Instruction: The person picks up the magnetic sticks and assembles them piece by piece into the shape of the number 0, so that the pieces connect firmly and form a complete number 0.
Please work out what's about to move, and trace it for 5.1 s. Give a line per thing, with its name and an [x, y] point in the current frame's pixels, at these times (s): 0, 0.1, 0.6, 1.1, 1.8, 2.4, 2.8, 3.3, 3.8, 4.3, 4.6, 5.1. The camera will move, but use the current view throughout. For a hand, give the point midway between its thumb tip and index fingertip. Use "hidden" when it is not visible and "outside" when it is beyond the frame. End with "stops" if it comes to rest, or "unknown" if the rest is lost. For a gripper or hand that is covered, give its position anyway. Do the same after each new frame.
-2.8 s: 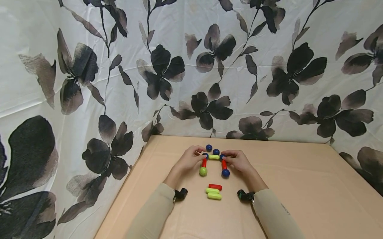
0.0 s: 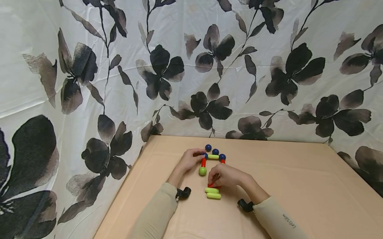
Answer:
red magnetic stick: [214, 186] [213, 186] hidden hidden [213, 171] [220, 168] [224, 170] [227, 180] stops
right hand: [211, 187] [210, 186] [208, 186] [208, 184] [209, 175] [216, 171] [220, 174] [223, 184] [224, 186] [223, 185] [223, 179] [222, 170]

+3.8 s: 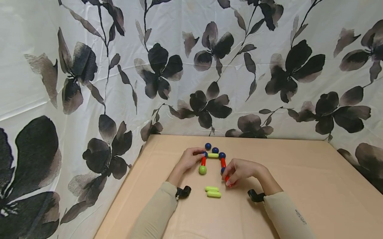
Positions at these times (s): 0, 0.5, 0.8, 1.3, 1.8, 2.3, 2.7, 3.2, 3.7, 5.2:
left hand: [204, 153] [204, 153] [204, 153] [204, 153] [204, 153] [204, 153] [201, 151] [199, 152] [202, 155] [212, 196]
right hand: [224, 184] [224, 183] [223, 177] [222, 168] stops

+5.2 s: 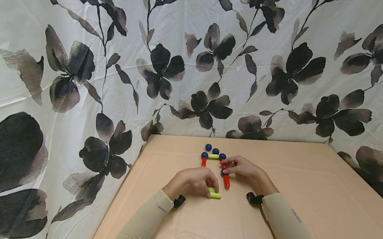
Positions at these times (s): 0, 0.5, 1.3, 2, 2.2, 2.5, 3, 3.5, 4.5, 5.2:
lime green magnetic stick: [212, 190] [211, 190] [210, 185] [210, 181] [212, 180] [213, 173] [212, 164] [206, 170] [202, 177] [202, 179]
left hand: [212, 196] [212, 197] [210, 191] [210, 185] [212, 181] [214, 176] [214, 165] [210, 179] [206, 185] [205, 166]

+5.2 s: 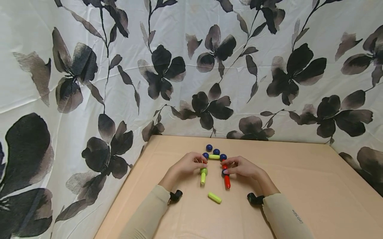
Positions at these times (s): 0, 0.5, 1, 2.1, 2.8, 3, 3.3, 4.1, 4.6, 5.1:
dark blue magnetic ball: [216, 152] [216, 152] [216, 152] [217, 152] [216, 152] [217, 152] [217, 151] [225, 153] [227, 167] [229, 176]
right hand: [222, 169] [223, 167] [223, 153] [215, 152] [214, 152] [214, 152] [214, 151] [223, 153] [225, 169] [226, 179]

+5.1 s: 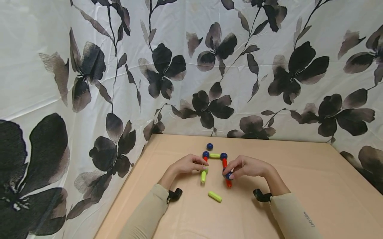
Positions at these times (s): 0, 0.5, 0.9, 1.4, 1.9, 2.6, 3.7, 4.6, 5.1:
dark blue magnetic ball: [229, 175] [229, 189] stops
left hand: [206, 168] [206, 168] [206, 168] [206, 168] [207, 168] [207, 168] [204, 143] [214, 146] [215, 151]
right hand: [226, 178] [226, 191] [227, 194] [227, 194] [222, 167] stops

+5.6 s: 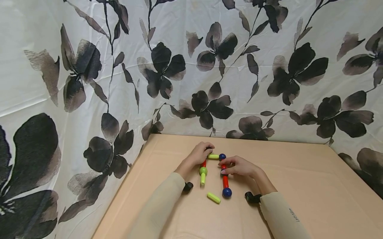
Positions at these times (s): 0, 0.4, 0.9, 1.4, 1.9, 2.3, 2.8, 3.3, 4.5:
dark blue magnetic ball: [209, 149] [206, 151] [208, 161] [208, 163] [207, 173] [205, 182] [204, 187] [203, 189] [200, 192]
left hand: [212, 149] [210, 151] [211, 161] [211, 163] [211, 174] [209, 183] [207, 190] [206, 192] [214, 203]

